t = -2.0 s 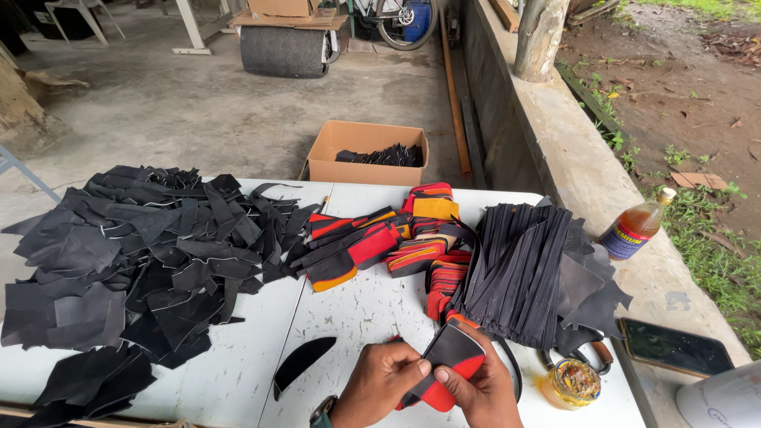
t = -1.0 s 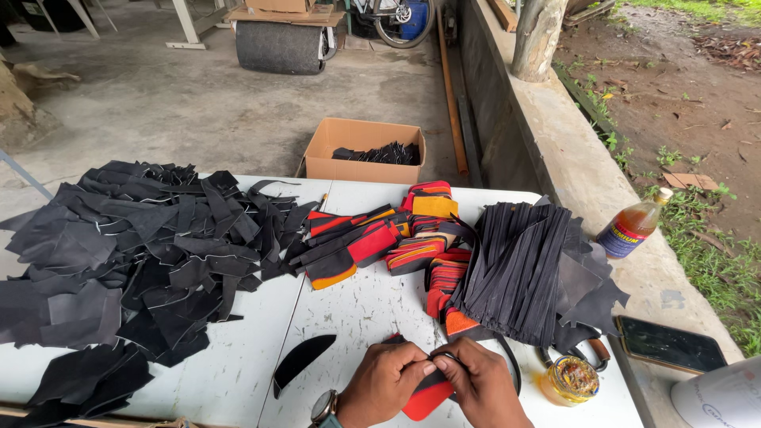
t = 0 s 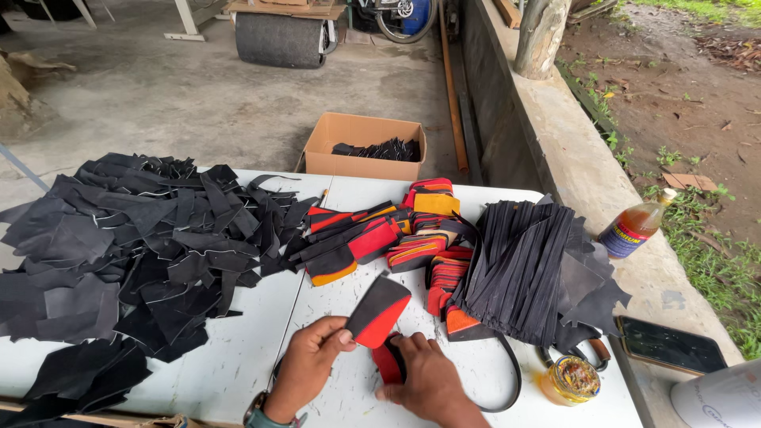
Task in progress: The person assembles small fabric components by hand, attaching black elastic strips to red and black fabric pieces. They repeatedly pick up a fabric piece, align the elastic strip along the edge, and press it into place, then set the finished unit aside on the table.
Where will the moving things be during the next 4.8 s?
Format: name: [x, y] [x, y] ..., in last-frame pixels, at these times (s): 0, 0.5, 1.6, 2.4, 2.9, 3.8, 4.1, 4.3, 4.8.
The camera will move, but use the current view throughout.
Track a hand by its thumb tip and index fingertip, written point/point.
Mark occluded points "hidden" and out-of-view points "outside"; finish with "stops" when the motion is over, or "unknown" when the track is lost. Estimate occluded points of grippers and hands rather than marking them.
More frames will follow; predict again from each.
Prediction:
red and black fabric piece: [378, 311] [412, 318] [455, 297] [454, 297] [441, 313] [492, 303] [489, 306] [494, 316] [509, 311]
red and black fabric piece: [388, 360] [415, 362] [454, 362] [454, 363] [445, 374] [455, 380] [449, 382] [447, 389] [472, 386]
left hand: [349, 334]/[352, 331] [382, 337]/[383, 343] [435, 325]/[438, 330] [434, 323]/[440, 328] [440, 326]/[432, 335] [435, 354]/[444, 354] [443, 349]/[434, 355] [454, 346]/[446, 347] [449, 354]/[459, 347]
right hand: [383, 387]/[398, 339] [415, 361]/[415, 351] [456, 337]/[463, 337] [457, 337]/[463, 337] [468, 359]/[453, 329] [470, 347]/[464, 329] [463, 350]/[466, 326] [457, 359]/[459, 336] [477, 363]/[471, 339]

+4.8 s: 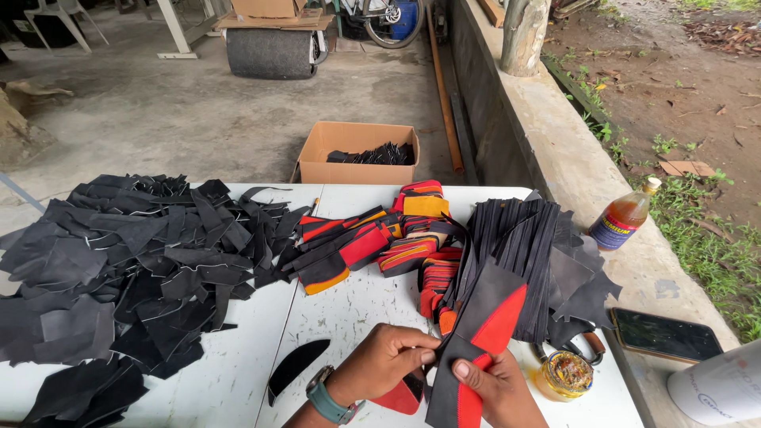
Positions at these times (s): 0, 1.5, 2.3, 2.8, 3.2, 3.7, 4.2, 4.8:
red and black fabric piece: [491, 309] [496, 303] [512, 299] [504, 307] [503, 307] [490, 315] [501, 345] [504, 335]
red and black fabric piece: [455, 386] [450, 379] [459, 367] [450, 365] [449, 371] [439, 376] [439, 389] [442, 372]
left hand: [432, 356]/[442, 348] [429, 369]/[419, 378] [411, 392]/[430, 368] [421, 374]/[423, 368] [427, 366]/[418, 376] [442, 344]/[434, 348] [441, 351]/[433, 352] [431, 353]/[414, 364]
right hand: [463, 363]/[457, 340] [452, 365]/[461, 330] [461, 357]/[474, 323] [453, 359]/[461, 333] [453, 360]/[465, 329] [454, 371]/[457, 341] [451, 350]/[450, 343] [458, 333]/[460, 331]

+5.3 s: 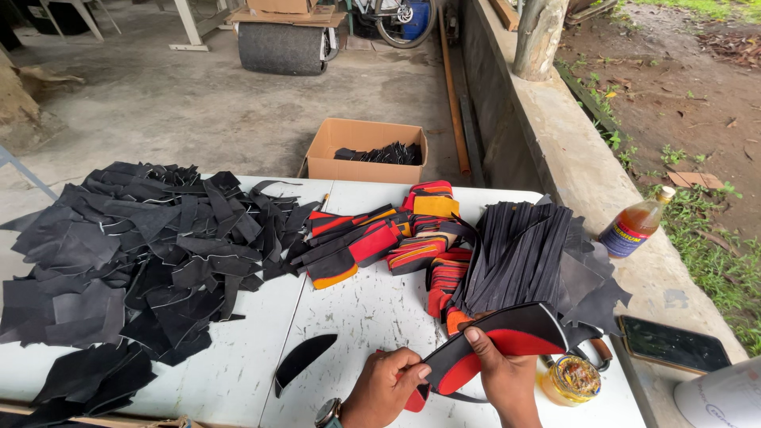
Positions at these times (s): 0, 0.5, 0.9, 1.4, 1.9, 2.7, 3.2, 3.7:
red and black fabric piece: [521, 329] [519, 340] [487, 353] [424, 283] [375, 243] stops
red and black fabric piece: [453, 363] [451, 371] [426, 395] [374, 300] [337, 275] stops
black elastic strip: [468, 398] [468, 398] [468, 398] [468, 398] [507, 382] [425, 417] [425, 365] [448, 347]
left hand: [426, 368]/[415, 377] [445, 362]/[435, 361] [445, 357]/[436, 357] [361, 291]/[362, 290] [357, 327]/[352, 306] [413, 373]/[428, 386] [396, 370]/[396, 366] [387, 383]/[381, 350]
right hand: [471, 332]/[473, 333] [487, 342]/[492, 332] [471, 356]/[472, 341] [475, 321]/[488, 298] [457, 380]/[442, 376] [430, 406]/[425, 402] [468, 386]/[466, 380] [492, 364]/[494, 356]

